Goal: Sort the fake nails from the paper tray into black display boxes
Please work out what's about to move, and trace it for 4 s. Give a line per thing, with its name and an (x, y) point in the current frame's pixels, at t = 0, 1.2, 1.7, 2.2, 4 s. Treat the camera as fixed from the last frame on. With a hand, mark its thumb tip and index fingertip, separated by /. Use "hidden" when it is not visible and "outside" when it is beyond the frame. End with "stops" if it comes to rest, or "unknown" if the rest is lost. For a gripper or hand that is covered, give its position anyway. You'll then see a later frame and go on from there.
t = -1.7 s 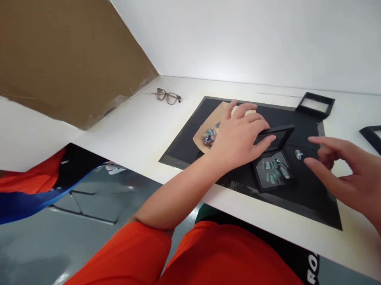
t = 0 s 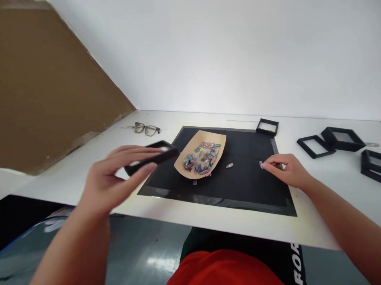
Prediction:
black display box with green nails: (152, 157) hidden (109, 139) (115, 138) (59, 161)
black hinged display box: (316, 146) (294, 149) (296, 149) (299, 149) (335, 243)
right hand: (262, 169)/(260, 162) (290, 154)/(294, 148) unknown

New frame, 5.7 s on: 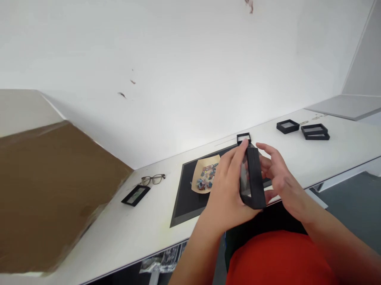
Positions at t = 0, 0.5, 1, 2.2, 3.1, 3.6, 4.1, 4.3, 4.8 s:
black hinged display box: (252, 177) (254, 198) (251, 210) (219, 186) (252, 197) (248, 206) (243, 173) (241, 162) (244, 163)
left hand: (269, 193)/(253, 140) (273, 208)/(264, 157) outside/(259, 173) (167, 199)/(195, 158) (209, 155)/(207, 152) (214, 163)/(215, 163) (203, 161)/(204, 163) (211, 169)/(210, 165) (211, 174)/(214, 172)
right hand: (269, 174)/(254, 146) (261, 195)/(245, 150) (255, 213)/(239, 158) (258, 189)/(241, 165) (251, 179)/(253, 176) (251, 197)/(251, 200) unknown

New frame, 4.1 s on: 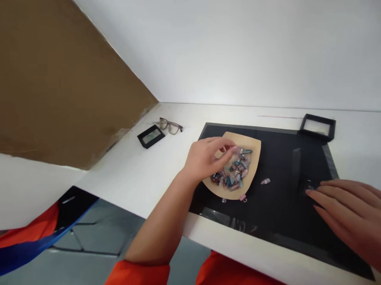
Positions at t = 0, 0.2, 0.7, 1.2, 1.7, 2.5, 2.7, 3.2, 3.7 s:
black hinged display box: (291, 209) (296, 185) (295, 184) (292, 185) (294, 186) (296, 193) (303, 195) (301, 206) (293, 212)
gray-green fake nail: hidden hidden hidden hidden hidden (242, 183) (234, 179) (237, 190) (237, 198)
left hand: (235, 148)/(235, 148) (241, 163)/(242, 153) (236, 164)/(242, 161) (238, 157)/(240, 157) (234, 153)/(237, 155) (251, 178)/(246, 185) (247, 177)/(237, 186) (263, 194)/(238, 196) (266, 198)/(242, 202)

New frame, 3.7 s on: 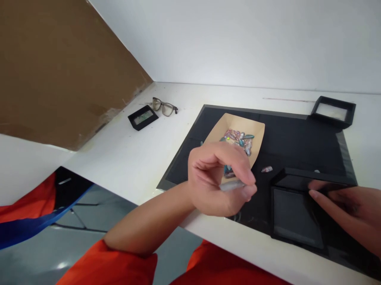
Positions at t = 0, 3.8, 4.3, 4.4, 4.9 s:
black hinged display box: (299, 206) (291, 189) stops
gray-green fake nail: (232, 186) hidden hidden hidden (297, 197)
left hand: (272, 187)/(239, 191) (301, 243)/(304, 261) (300, 237)/(309, 263) (308, 241)/(316, 259) (219, 169)/(240, 193)

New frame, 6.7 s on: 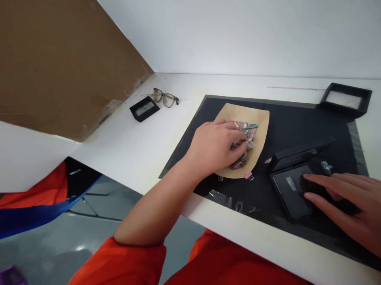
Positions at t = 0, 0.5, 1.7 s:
left hand: (245, 141)/(240, 145) (246, 129)/(242, 139) (234, 121)/(229, 138)
right hand: (318, 198)/(301, 179) (312, 203)/(298, 184) (314, 201)/(299, 182)

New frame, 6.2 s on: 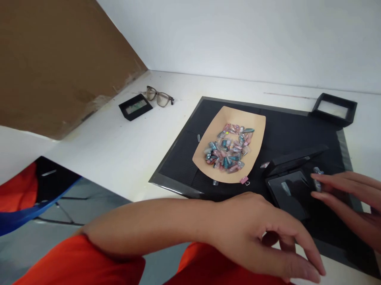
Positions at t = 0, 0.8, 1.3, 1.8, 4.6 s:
silvery gray fake nail: (317, 184) (300, 187) (303, 198) hidden hidden
left hand: outside/(318, 283) (306, 264)/(307, 266) (304, 270)/(313, 269) (305, 251)/(325, 273) (310, 266)/(315, 261)
right hand: (327, 195)/(315, 186) (309, 196)/(288, 183) (313, 207)/(290, 191) outside/(296, 269) unknown

